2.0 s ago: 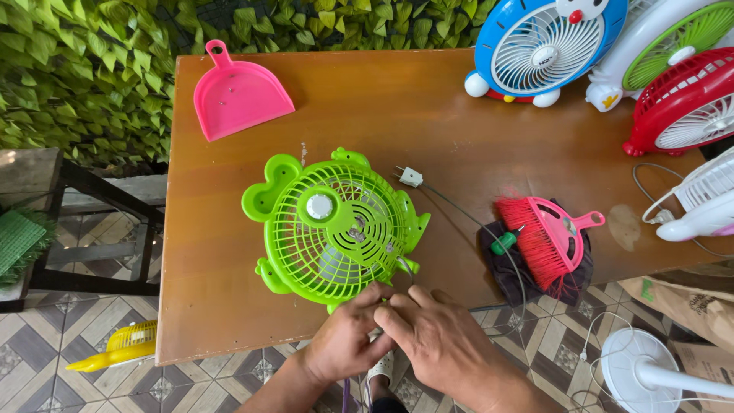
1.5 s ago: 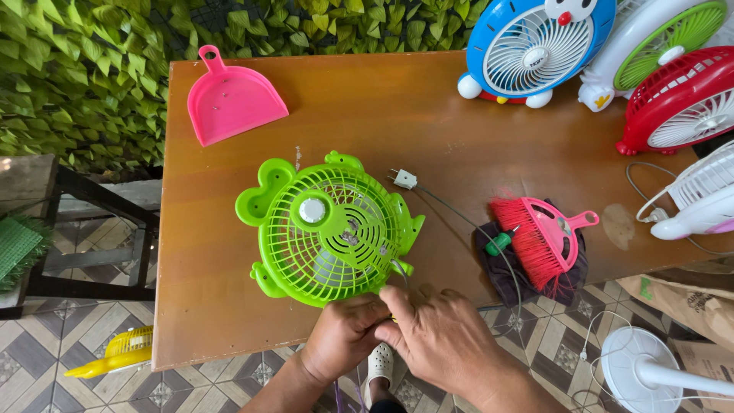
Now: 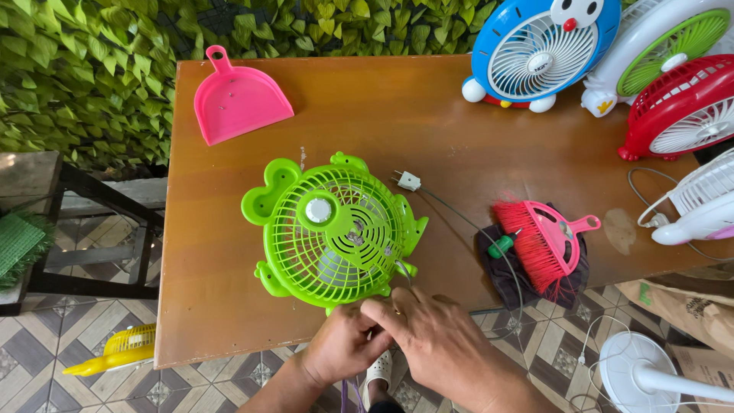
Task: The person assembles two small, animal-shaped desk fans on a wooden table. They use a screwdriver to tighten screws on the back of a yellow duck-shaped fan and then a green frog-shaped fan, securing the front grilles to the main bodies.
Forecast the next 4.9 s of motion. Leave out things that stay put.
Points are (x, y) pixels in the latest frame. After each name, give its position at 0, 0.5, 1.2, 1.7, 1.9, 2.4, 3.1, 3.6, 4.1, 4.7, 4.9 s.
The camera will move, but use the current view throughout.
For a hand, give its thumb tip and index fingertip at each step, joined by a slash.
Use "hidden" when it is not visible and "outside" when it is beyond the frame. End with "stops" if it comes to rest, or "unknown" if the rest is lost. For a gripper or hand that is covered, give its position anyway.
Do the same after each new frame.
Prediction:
screwdriver with yellow and black handle: (398, 312) (400, 315) (376, 313) hidden hidden hidden hidden hidden hidden hidden (449, 254)
left hand: (394, 333)/(395, 323) (394, 329)/(400, 310) (368, 318)/(380, 300) (378, 259)/(384, 219) stops
right hand: (398, 332)/(374, 301) (400, 321)/(400, 305) (386, 321)/(389, 301) (393, 328)/(351, 309) (387, 327)/(350, 299) (388, 324)/(348, 298) (382, 330)/(347, 300) (380, 326)/(341, 299) (379, 323)/(351, 294) (391, 311)/(378, 300) (449, 257)/(450, 254)

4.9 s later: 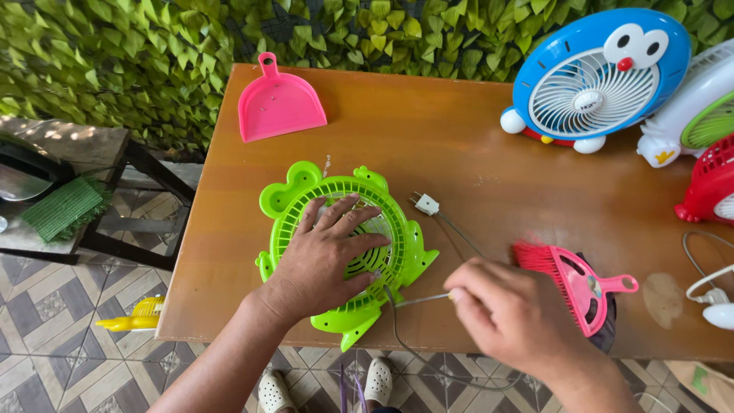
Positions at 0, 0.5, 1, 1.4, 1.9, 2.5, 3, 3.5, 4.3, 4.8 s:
screwdriver with yellow and black handle: (447, 295) (447, 263) (441, 261) (437, 260) (439, 261) (423, 260) (420, 258) (411, 262) hidden hidden
left hand: (373, 281)/(384, 241) (379, 278)/(384, 239) (379, 278)/(385, 234) (394, 277)/(400, 227) (428, 279)/(431, 268) (425, 273)/(419, 265) (420, 269)/(417, 263) (392, 218)/(393, 181) (387, 218)/(369, 195) (390, 218)/(370, 193)
right hand: (446, 298)/(447, 295) (450, 262)/(454, 261) (440, 261)/(409, 240) (456, 260)/(419, 209) (429, 261)/(441, 220) (439, 266)/(438, 260) (443, 276)/(434, 266) (428, 265)/(416, 242) (433, 264)/(388, 242) (433, 266)/(398, 236)

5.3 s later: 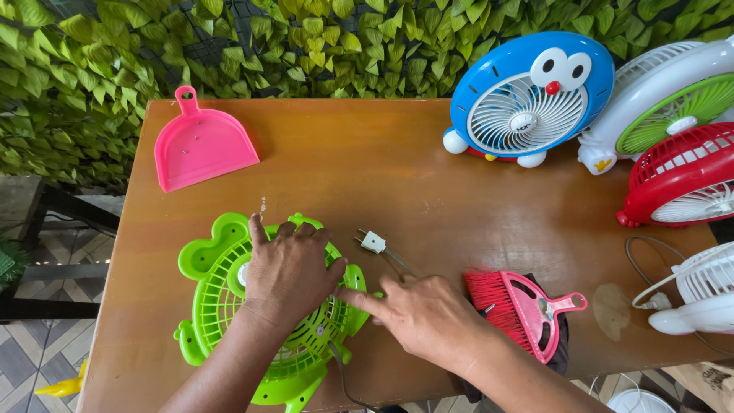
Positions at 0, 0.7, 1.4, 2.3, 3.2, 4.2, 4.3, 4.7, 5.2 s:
left hand: (342, 263)/(323, 235) (339, 259)/(322, 230) (336, 260)/(320, 229) (334, 260)/(318, 230) (334, 257)/(323, 228) (334, 250)/(316, 194) (336, 252)/(314, 193) (332, 266)/(300, 193) (332, 274)/(322, 226)
right hand: (387, 315)/(340, 290) (396, 309)/(340, 278) (389, 303)/(343, 273) (383, 270)/(383, 263) (378, 269)/(346, 247) (369, 267)/(353, 236) (372, 267)/(350, 236) (381, 270)/(359, 246) (369, 268)/(367, 246)

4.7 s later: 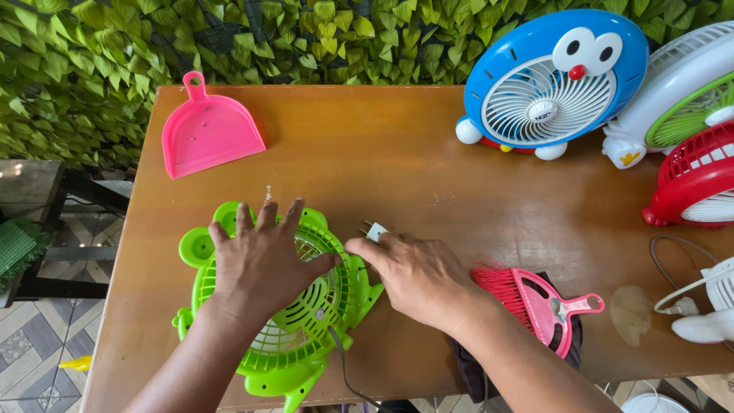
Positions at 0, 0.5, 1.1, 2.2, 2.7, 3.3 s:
left hand: (334, 260)/(302, 185) (334, 270)/(324, 220) (339, 284)/(333, 241) (331, 291)/(325, 250) (326, 300)/(320, 263) (325, 299)/(316, 248)
right hand: (384, 266)/(362, 241) (372, 263)/(370, 241) (382, 263)/(366, 246) (374, 272)/(324, 232) (372, 279)/(337, 246) (381, 283)/(347, 255)

